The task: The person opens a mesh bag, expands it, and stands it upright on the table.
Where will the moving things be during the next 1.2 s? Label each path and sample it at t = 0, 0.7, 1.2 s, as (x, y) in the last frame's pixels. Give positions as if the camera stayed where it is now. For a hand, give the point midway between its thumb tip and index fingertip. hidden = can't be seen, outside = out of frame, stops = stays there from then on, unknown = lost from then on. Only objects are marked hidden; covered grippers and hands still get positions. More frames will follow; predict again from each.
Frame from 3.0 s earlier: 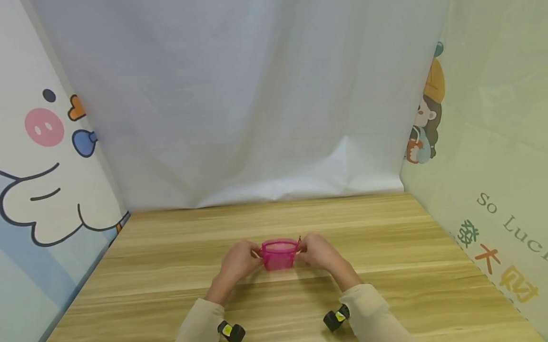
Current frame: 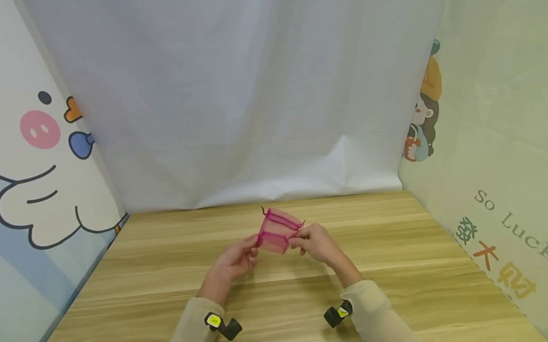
pink mesh drawstring bag: (278, 231) (279, 236) (279, 247)

